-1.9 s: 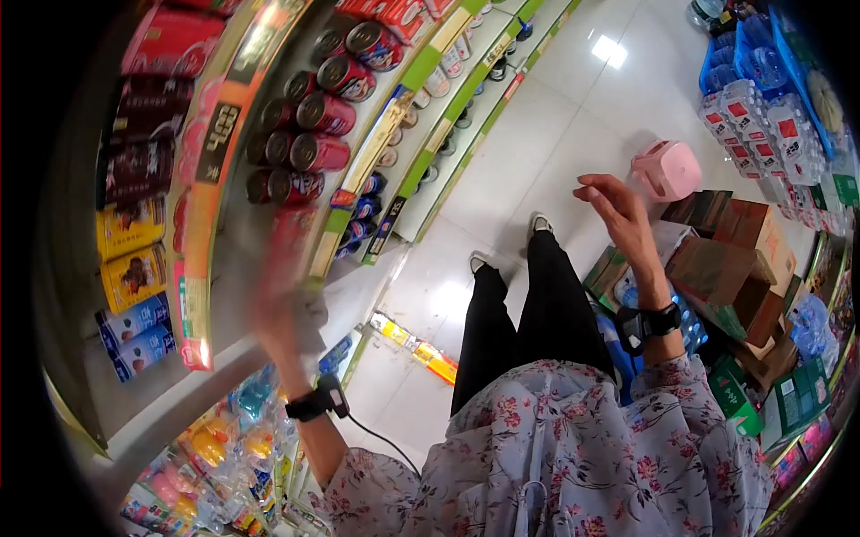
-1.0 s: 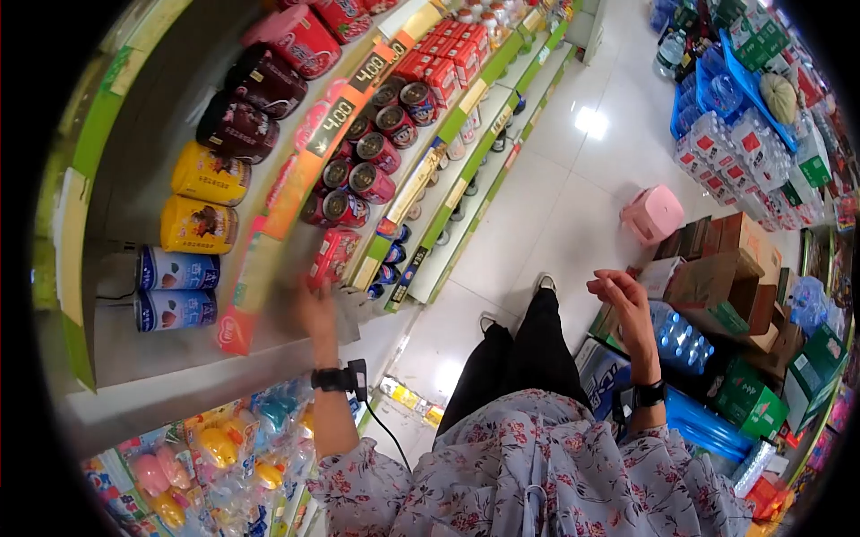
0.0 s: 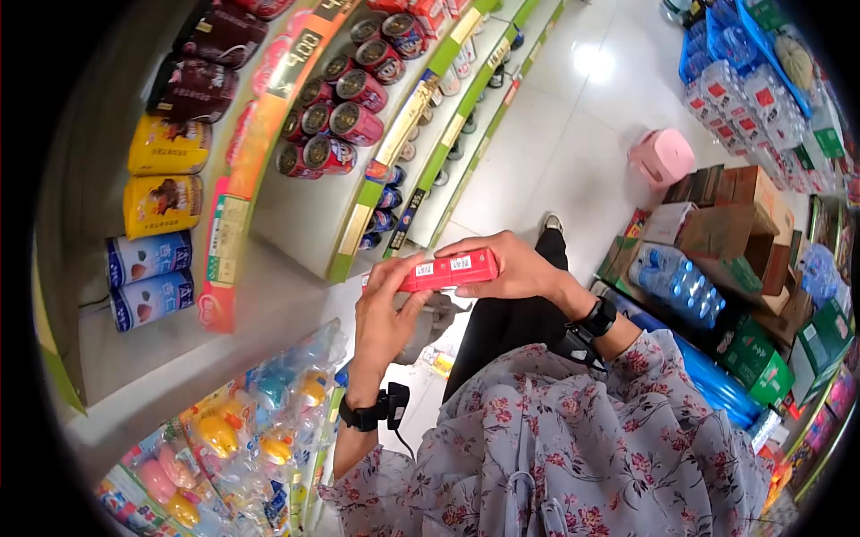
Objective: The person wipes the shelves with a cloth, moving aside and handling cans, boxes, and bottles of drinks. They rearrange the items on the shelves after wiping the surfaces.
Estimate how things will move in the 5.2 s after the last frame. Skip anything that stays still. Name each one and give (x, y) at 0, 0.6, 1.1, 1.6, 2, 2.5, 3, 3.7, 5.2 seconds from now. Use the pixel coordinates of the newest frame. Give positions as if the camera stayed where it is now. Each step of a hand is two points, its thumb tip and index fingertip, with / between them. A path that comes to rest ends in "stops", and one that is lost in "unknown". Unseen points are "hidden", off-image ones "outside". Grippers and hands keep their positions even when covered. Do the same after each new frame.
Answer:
red milk carton four-pack: (446, 270) (518, 256) (544, 225) (499, 223) (432, 217) (397, 155) (425, 156) (404, 159) (284, 238)
gray cleaning cloth: (430, 320) (316, 218) (295, 206) (275, 201) (260, 197) (314, 210) (292, 199) (318, 240) (331, 264)
left hand: (426, 294)/(417, 257) (313, 219)/(288, 214) (306, 202)/(291, 190) (275, 166)/(270, 169) (275, 188)/(267, 188) (328, 223)/(309, 211) (302, 198)/(291, 189) (315, 254)/(319, 250) (295, 270)/(292, 256)
right hand: (459, 294)/(444, 258) (551, 245)/(539, 232) (580, 213)/(567, 205) (533, 212)/(526, 204) (471, 200)/(459, 194) (450, 131)/(434, 129) (482, 138)/(465, 137) (446, 134)/(435, 134) (346, 219)/(344, 216)

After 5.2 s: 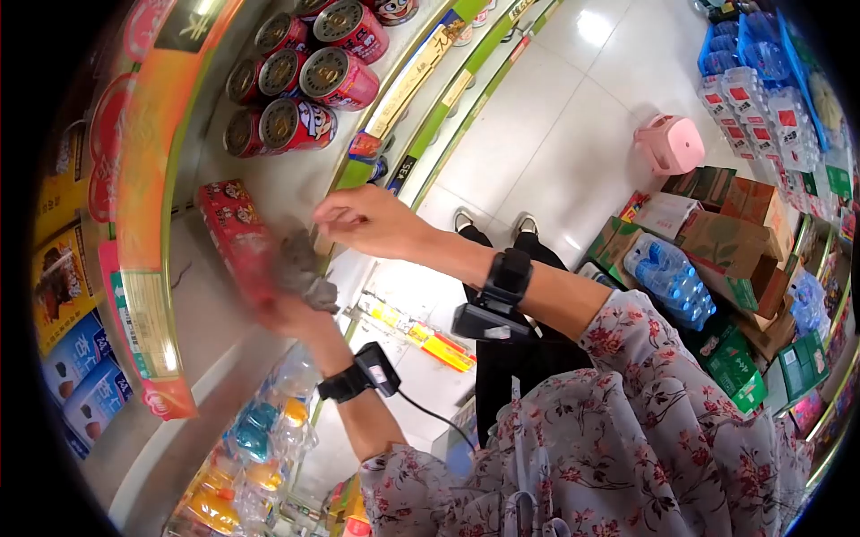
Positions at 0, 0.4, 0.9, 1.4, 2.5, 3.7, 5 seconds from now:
red milk carton four-pack: (239, 242) (239, 223) (233, 226) (232, 219) (252, 240) hidden hidden
gray cleaning cloth: (304, 271) (300, 268) (289, 245) (302, 289) (729, 250) (752, 259) (681, 212)
left hand: (257, 286)/(253, 263) (269, 248)/(266, 248) (266, 236)/(251, 258) (272, 265)/(284, 260) (261, 242)/(243, 240) unknown
right hand: (325, 231)/(320, 222) (420, 192)/(406, 185) (556, 180)/(540, 182) (606, 192)/(592, 189) (746, 226)/(726, 216) (775, 248)/(761, 231) (701, 188)/(673, 179)

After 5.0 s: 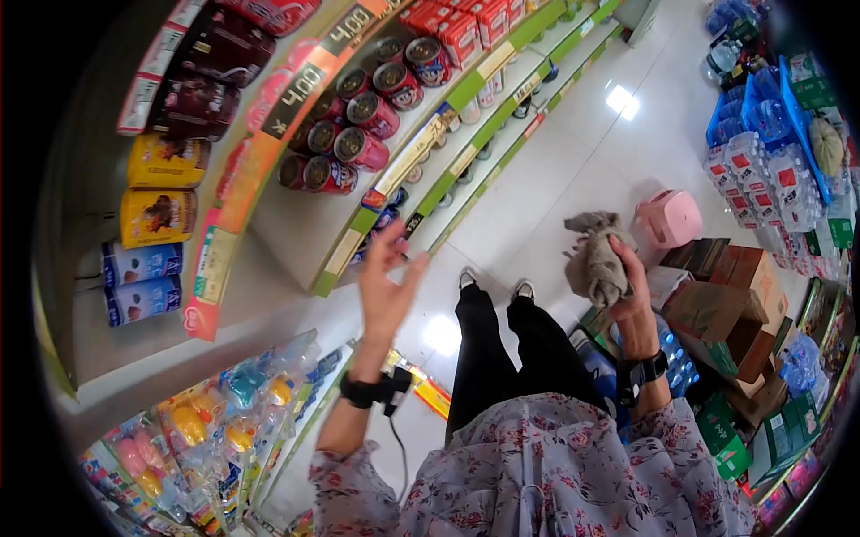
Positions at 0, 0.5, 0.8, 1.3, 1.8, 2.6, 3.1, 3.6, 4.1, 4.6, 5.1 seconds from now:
gray cleaning cloth: (597, 260) (310, 252) (289, 230) (260, 199) (303, 234) (290, 213) (283, 202) (328, 208) (297, 250) (312, 271) (416, 244)
left hand: (424, 259)/(400, 223) (297, 265)/(300, 252) (297, 230)/(282, 230) (264, 195)/(266, 195) (311, 235)/(294, 232) (275, 163)/(272, 166) (299, 196)/(288, 184) (342, 210)/(327, 201) (304, 254)/(295, 249) (321, 260)/(312, 262) (298, 200)/(286, 194)
right hand: (613, 239)/(591, 235) (372, 212)/(374, 199) (382, 168)/(382, 131) (386, 179)/(382, 142) (394, 178)/(384, 143) (396, 178)/(387, 140) (396, 179)/(388, 140) (398, 179)/(386, 140) (390, 185)/(386, 141) (393, 184)/(388, 142) (405, 244)/(409, 229)

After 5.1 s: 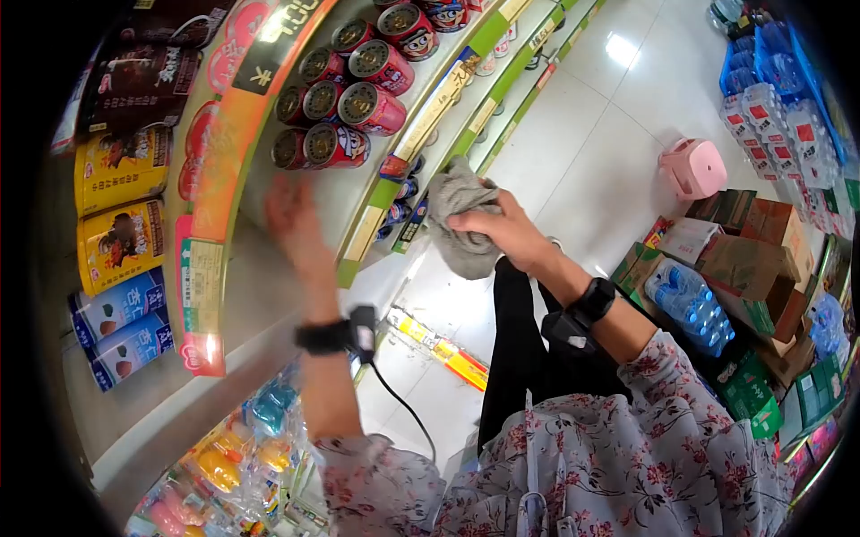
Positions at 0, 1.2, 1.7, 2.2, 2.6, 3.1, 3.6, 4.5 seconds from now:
gray cleaning cloth: (462, 217) (549, 237) (555, 242) (545, 240) (562, 241) (552, 233) (572, 240) (562, 244)
red cartoon-face milk can: (289, 149) (263, 188) (252, 207) (241, 209) stops
red cartoon-face milk can: (336, 145) (336, 145) (336, 145) (307, 179) (289, 248) (292, 244) stops
red drink can: (293, 106) (293, 106) (293, 106) (293, 106) (293, 106) (290, 105) (289, 110) (251, 168)
left hand: (301, 181)/(285, 177) (262, 184)/(237, 186) (252, 194)/(226, 204) (323, 166)/(276, 178) (300, 238)/(260, 256) (305, 103)/(272, 92) (280, 113)/(267, 106) (251, 158)/(230, 158)
right hand: (451, 219)/(449, 199) (561, 222)/(546, 215) (567, 225)/(551, 220) (556, 222)/(543, 218) (573, 222)/(556, 222) (562, 215)/(548, 212) (585, 222)/(569, 222) (571, 229)/(558, 226)

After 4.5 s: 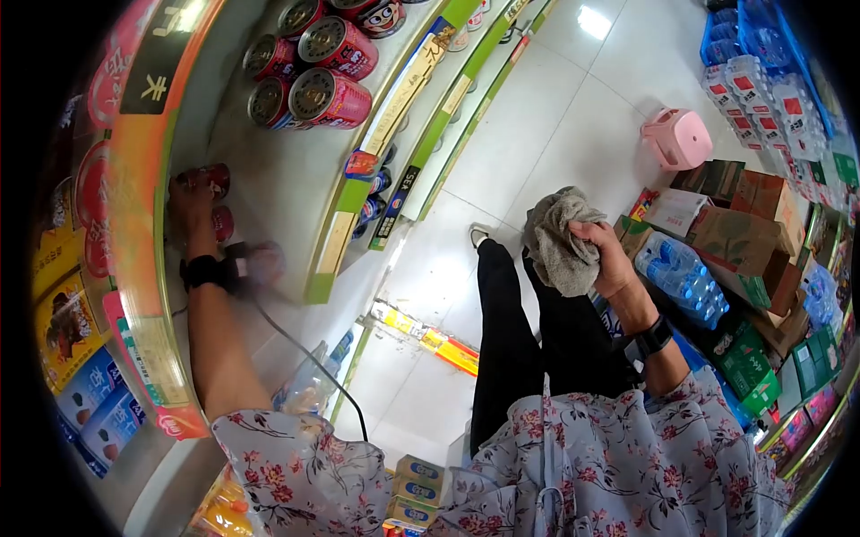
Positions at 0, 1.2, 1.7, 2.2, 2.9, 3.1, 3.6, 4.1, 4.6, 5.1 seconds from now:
gray cleaning cloth: (563, 240) (583, 243) (544, 237) (303, 190) (265, 123) (251, 110) (244, 111) (231, 98) (227, 108) (230, 86)
red cartoon-face milk can: (273, 103) (251, 223) stops
left hand: (203, 172)/(181, 175) (253, 233)/(221, 214) (415, 262)/(378, 205) (311, 200)/(279, 193) (287, 123)/(272, 108) (267, 113)/(255, 99) (257, 110)/(246, 96) (251, 93)/(247, 87) (237, 106)/(226, 114) (261, 97)/(258, 82)
right hand: (574, 223)/(557, 219) (595, 225)/(575, 221) (546, 220)/(528, 212) (390, 126)/(388, 100) (351, 122)/(364, 78) stops

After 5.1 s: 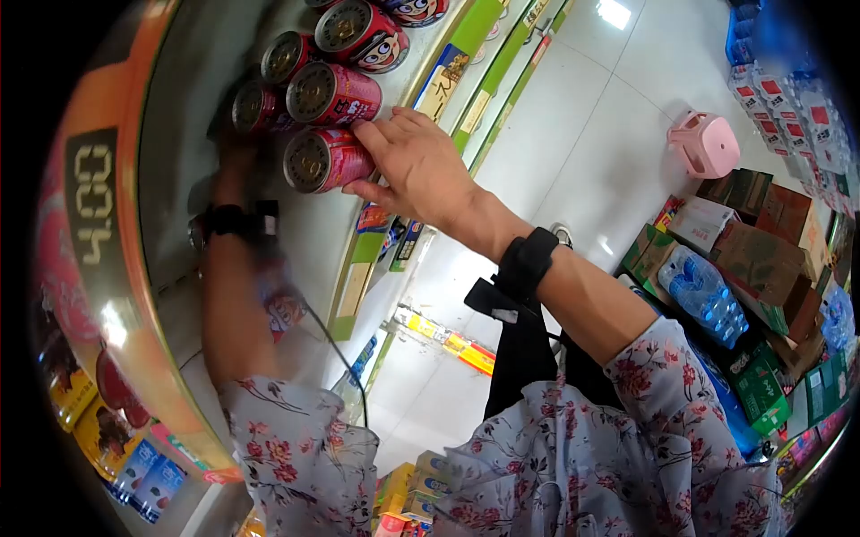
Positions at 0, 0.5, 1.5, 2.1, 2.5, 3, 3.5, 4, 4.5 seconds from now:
gray cleaning cloth: (230, 124) (313, 205) (257, 48) (285, 166) (310, 205) (278, 194) (283, 193) (280, 183) (291, 201)
left hand: (265, 132)/(260, 115) (332, 199)/(302, 189) (256, 88)/(247, 73) (309, 172)/(287, 161) (331, 209)/(308, 201) (272, 189)/(261, 171) (279, 183)/(269, 175) (265, 140)/(255, 120) (289, 177)/(271, 160)

